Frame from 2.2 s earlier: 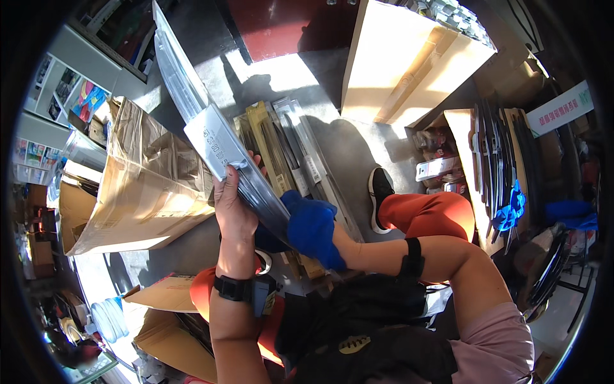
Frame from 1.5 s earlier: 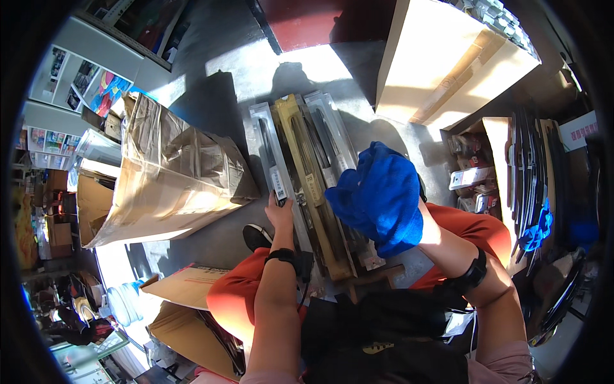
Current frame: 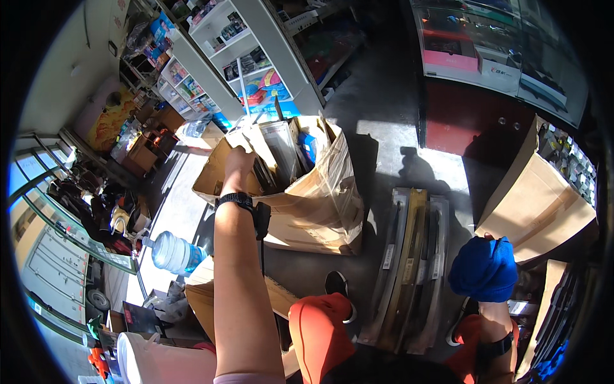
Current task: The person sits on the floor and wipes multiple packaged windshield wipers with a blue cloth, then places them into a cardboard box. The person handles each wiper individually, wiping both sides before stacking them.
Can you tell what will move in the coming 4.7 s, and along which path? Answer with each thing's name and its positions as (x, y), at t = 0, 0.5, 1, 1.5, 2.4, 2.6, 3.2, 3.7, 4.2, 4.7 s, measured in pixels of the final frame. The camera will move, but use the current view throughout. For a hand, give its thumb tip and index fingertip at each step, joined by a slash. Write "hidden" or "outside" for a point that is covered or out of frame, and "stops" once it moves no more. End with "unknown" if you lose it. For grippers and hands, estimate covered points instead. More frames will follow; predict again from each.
blue cleaning cloth: (484, 269) (470, 271) (471, 276) (468, 275) (496, 300) (476, 302) (440, 289) (436, 299) (446, 277) (489, 250)
long wiper in white-backed package: (255, 163) (257, 170) (220, 159) (171, 116) (393, 271) (378, 273) (362, 237) (354, 220) (390, 228) (451, 250)
left hand: (254, 153)/(245, 153) (250, 153)/(248, 155) (176, 127)/(177, 125) (101, 60)/(109, 57) (432, 355)/(437, 341) (367, 278)/(390, 264) (359, 245)/(390, 230) (361, 238)/(393, 227) (412, 275)/(424, 252) (419, 331)/(432, 310)
right hand: (499, 244)/(485, 238) (487, 256)/(474, 247) (484, 265)/(472, 249) (482, 254)/(468, 248) (466, 304)/(466, 290) (452, 303)/(455, 298) (419, 289)/(424, 280) (414, 293)/(419, 282) (423, 270)/(430, 261) (468, 232)/(473, 228)

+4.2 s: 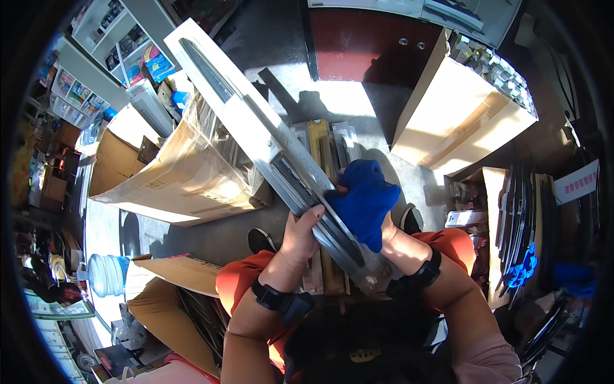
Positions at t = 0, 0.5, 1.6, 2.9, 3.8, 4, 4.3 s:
blue cleaning cloth: (366, 201) (410, 158) (473, 152) (424, 153) (373, 158) (352, 185) (349, 217)
long wiper in white-backed package: (278, 161) (364, 170) (389, 206) (364, 207) (353, 203) (330, 203) (321, 185)
left hand: (320, 207)/(330, 179) (358, 268)/(365, 241) (356, 271)/(358, 239) (350, 254)/(338, 229) (336, 191)/(339, 173) (313, 185)/(315, 165) (304, 181)/(322, 174)
right hand: (335, 199)/(340, 187) (376, 143)/(382, 138) (452, 127)/(454, 125) (392, 145)/(397, 137) (349, 161)/(348, 140) (332, 200)/(326, 175) (342, 228)/(325, 205)

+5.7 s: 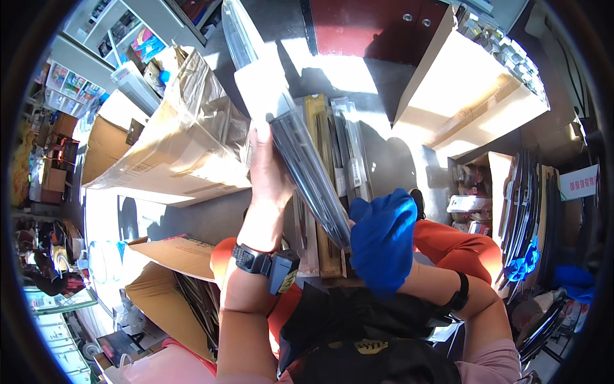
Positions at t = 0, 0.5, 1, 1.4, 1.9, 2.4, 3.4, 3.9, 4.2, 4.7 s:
blue cleaning cloth: (383, 240) (358, 257) (410, 92) (400, 119) (352, 286) (363, 246) (372, 233) (370, 194) (365, 183) (377, 206)
long wiper in white-backed package: (278, 120) (290, 147) (363, 151) (349, 148) (293, 128) (324, 162) (341, 160) stops
shorter wiper in white-backed package: (134, 133) (134, 133) (134, 133) (134, 133) (134, 133) (134, 133) (134, 133) (134, 133) (145, 140) (38, 124)
left hand: (251, 125)/(274, 110) (279, 139)/(308, 125) (357, 215)/(365, 192) (356, 194)/(356, 171) (296, 152)/(298, 145) (333, 188)/(312, 178) (288, 153)/(286, 150) (130, 141)/(132, 140) (138, 138)/(140, 139) unknown
right hand: (355, 243)/(347, 221) (317, 262)/(314, 219) (383, 53)/(376, 56) (366, 102)/(367, 90) (332, 288)/(327, 278) (373, 276)/(374, 272) (344, 250)/(323, 218) (336, 202)/(336, 182) (325, 191)/(330, 177) (335, 214)/(350, 205)

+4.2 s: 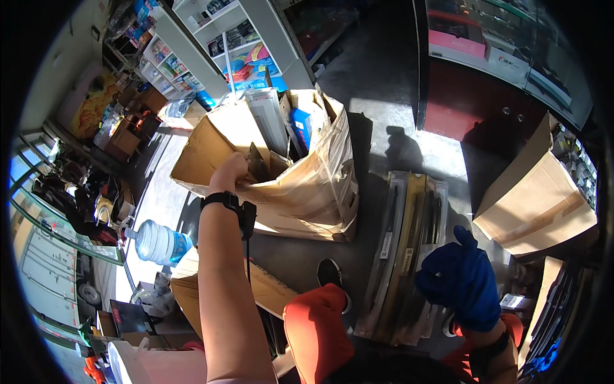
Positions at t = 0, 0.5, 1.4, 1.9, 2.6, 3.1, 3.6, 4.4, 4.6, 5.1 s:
blue cleaning cloth: (462, 281) (466, 301) (442, 349) (449, 349) (447, 358) (454, 359) (460, 380) hidden hidden hidden
shorter wiper in white-backed package: (258, 167) (200, 122) (364, 282) (348, 307) (284, 334) outside (446, 364) (481, 351) (488, 348) (476, 336)
left hand: (247, 159)/(247, 160) (166, 77)/(168, 69) (347, 277)/(352, 264) (360, 284)/(353, 257) (336, 323)/(299, 266) outside/(397, 344) (445, 383)/(432, 318) (453, 373)/(457, 341) (449, 383)/(462, 331) (452, 382)/(474, 353)
right hand: (431, 280)/(439, 271) (436, 301)/(448, 296) (424, 345)/(417, 338) (448, 367)/(439, 355) (423, 344)/(432, 336) (426, 352)/(429, 353) (444, 362)/(453, 353) unknown

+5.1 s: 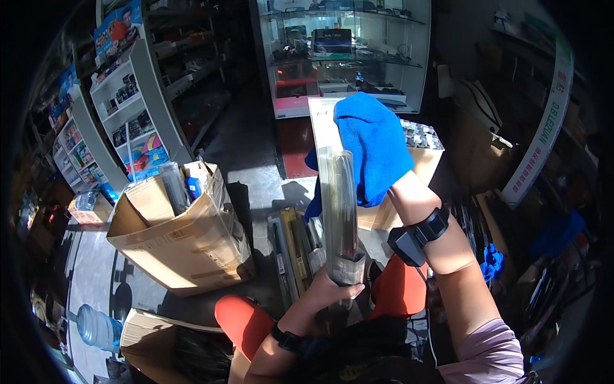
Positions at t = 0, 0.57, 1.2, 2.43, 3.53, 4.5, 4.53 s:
blue cleaning cloth: (371, 147) (352, 218) (326, 238) (351, 309) (357, 170) (336, 280) (338, 285)
shorter wiper in white-backed package: (342, 245) (331, 257) (304, 253) (244, 248) (339, 264) (271, 231) (269, 230)
left hand: (360, 288)/(359, 262) (354, 274)/(333, 248) (293, 247)/(290, 230) (213, 242)/(237, 228) (331, 275)/(333, 262) (285, 238)/(266, 223) (276, 236)/(262, 222)
right hand: (342, 128)/(335, 115) (314, 226)/(308, 202) (299, 241)/(303, 204) (330, 291)/(321, 291) (331, 143)/(346, 114) (318, 285)/(319, 275) (322, 293)/(321, 284)

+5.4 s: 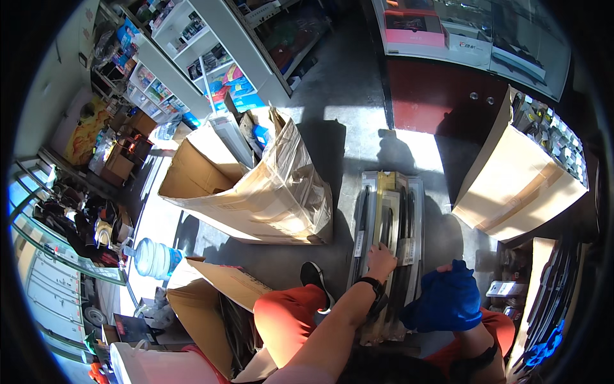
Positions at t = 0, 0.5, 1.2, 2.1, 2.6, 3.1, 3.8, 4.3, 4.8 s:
blue cleaning cloth: (447, 300) (427, 296) (406, 284) (407, 287) (414, 291) (424, 287) (515, 300) (512, 294) (516, 302)
shorter wiper in white-backed package: (385, 248) (389, 260) stops
blue SCAAC wiper package: (260, 137) (260, 137) (264, 152) (264, 159) (197, 110) (98, 64) (403, 276) (388, 260) (392, 267)
left hand: (396, 258)/(378, 242) (243, 130)/(246, 126) (270, 146)/(260, 137) (269, 148)/(255, 140) (176, 70)/(166, 67) unknown
right hand: (432, 286)/(437, 274) (406, 293)/(414, 281) (390, 278)/(398, 268) (396, 277)/(400, 272) (394, 282)/(407, 277) (417, 268)/(417, 265) (486, 291)/(511, 262) (481, 281)/(501, 255) (489, 288)/(505, 261)

